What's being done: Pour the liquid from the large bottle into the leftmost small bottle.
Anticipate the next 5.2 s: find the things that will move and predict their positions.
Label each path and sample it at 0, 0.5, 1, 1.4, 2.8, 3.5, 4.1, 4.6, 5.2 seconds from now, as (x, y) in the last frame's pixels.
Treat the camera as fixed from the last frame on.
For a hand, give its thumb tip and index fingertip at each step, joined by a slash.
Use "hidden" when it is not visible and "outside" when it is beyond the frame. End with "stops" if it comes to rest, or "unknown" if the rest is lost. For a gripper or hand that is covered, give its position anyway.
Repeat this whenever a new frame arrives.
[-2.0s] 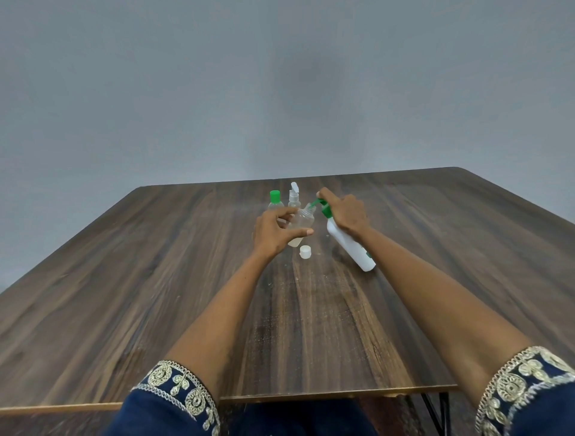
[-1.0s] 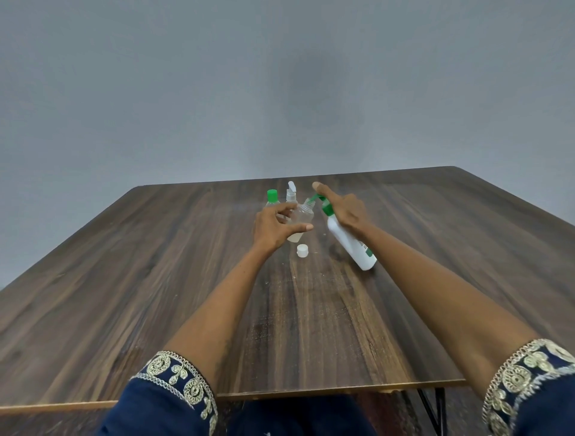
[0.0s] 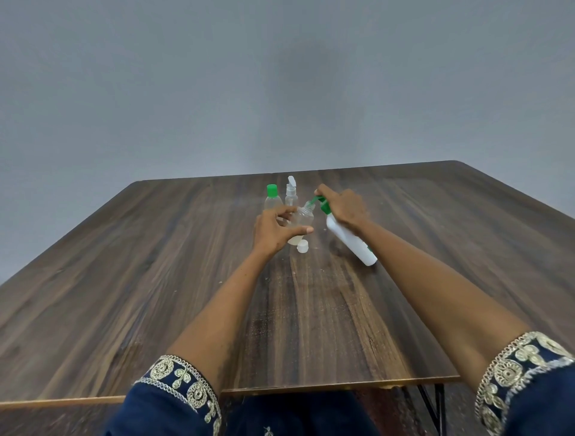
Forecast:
right hand: (316, 188)/(318, 208) (319, 191)/(325, 212) (319, 193)/(329, 214) (318, 188)/(322, 209) (314, 188)/(315, 209) (321, 188)/(326, 209) stops

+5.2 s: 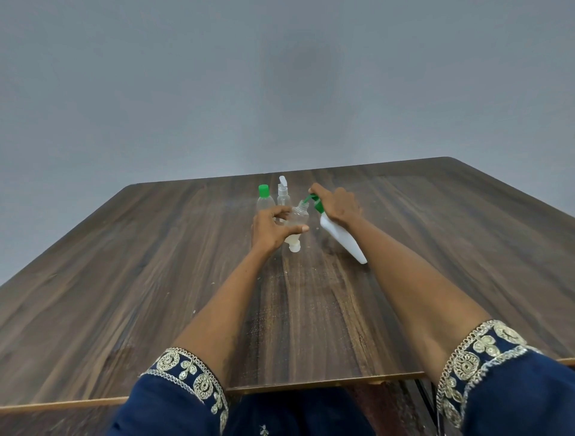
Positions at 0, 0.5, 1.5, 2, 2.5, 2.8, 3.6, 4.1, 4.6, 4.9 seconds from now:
large white bottle with green pump: (341, 235) (342, 235) (348, 232) (354, 229) (351, 225) (350, 222) (359, 219) (349, 219) (338, 221) (336, 221)
small clear uncapped bottle: (296, 224) (295, 224) (303, 216) (306, 214) (312, 210) (315, 204) (325, 200) (311, 197) (293, 207) (292, 207)
left hand: (307, 227)/(290, 209) (306, 228)/(290, 209) (314, 220)/(297, 202) (318, 219)/(302, 201) (323, 214)/(308, 195) (329, 208)/(314, 188) (338, 206)/(325, 184) (324, 203)/(311, 184) (308, 210)/(292, 193) (307, 210)/(289, 193)
right hand: (313, 189)/(318, 209) (312, 188)/(319, 210) (320, 181)/(316, 199) (320, 180)/(314, 193) (321, 172)/(322, 196) (331, 165)/(325, 190) (337, 213)/(369, 160) (331, 222)/(342, 164) (319, 223)/(315, 177) (316, 223)/(305, 172)

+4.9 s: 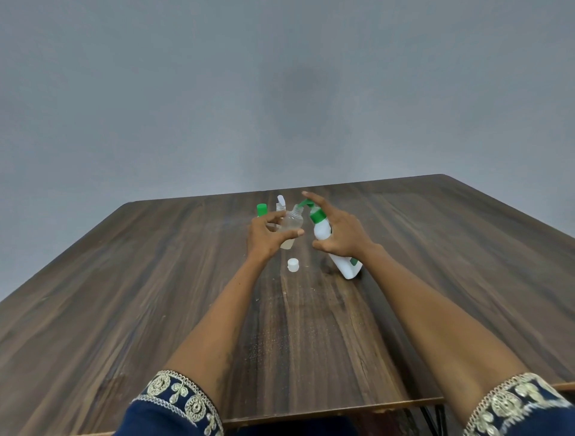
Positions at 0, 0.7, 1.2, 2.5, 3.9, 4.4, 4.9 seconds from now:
large white bottle with green pump: (333, 242) (330, 246) (324, 249) (324, 250) stops
small clear uncapped bottle: (290, 227) (287, 237) (278, 244) stops
left hand: (305, 231)/(286, 214) (298, 241)/(281, 226) (290, 245)/(274, 231) (288, 248)/(272, 235) (289, 251)/(274, 236) stops
right hand: (314, 244)/(303, 194) (311, 244)/(303, 209) (307, 247)/(289, 213) (306, 249)/(289, 215) (308, 248)/(292, 218) stops

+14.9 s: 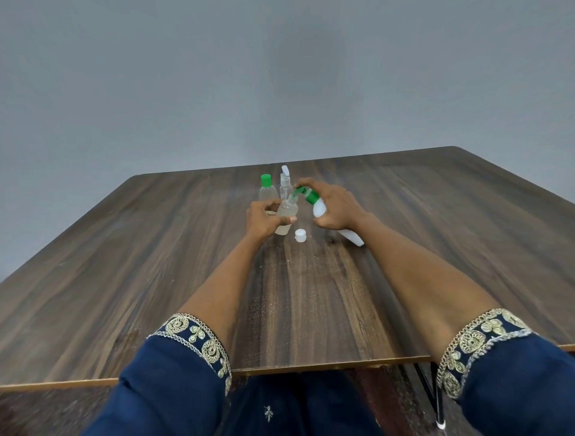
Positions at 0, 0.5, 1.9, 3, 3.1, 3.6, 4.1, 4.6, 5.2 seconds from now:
right hand: (316, 217)/(298, 185) (315, 217)/(298, 185) (314, 215)/(301, 184) (314, 216)/(295, 181) (313, 216)/(295, 182) (314, 215)/(299, 181) (314, 215)/(299, 181) (315, 214)/(302, 181) (319, 206)/(312, 166)

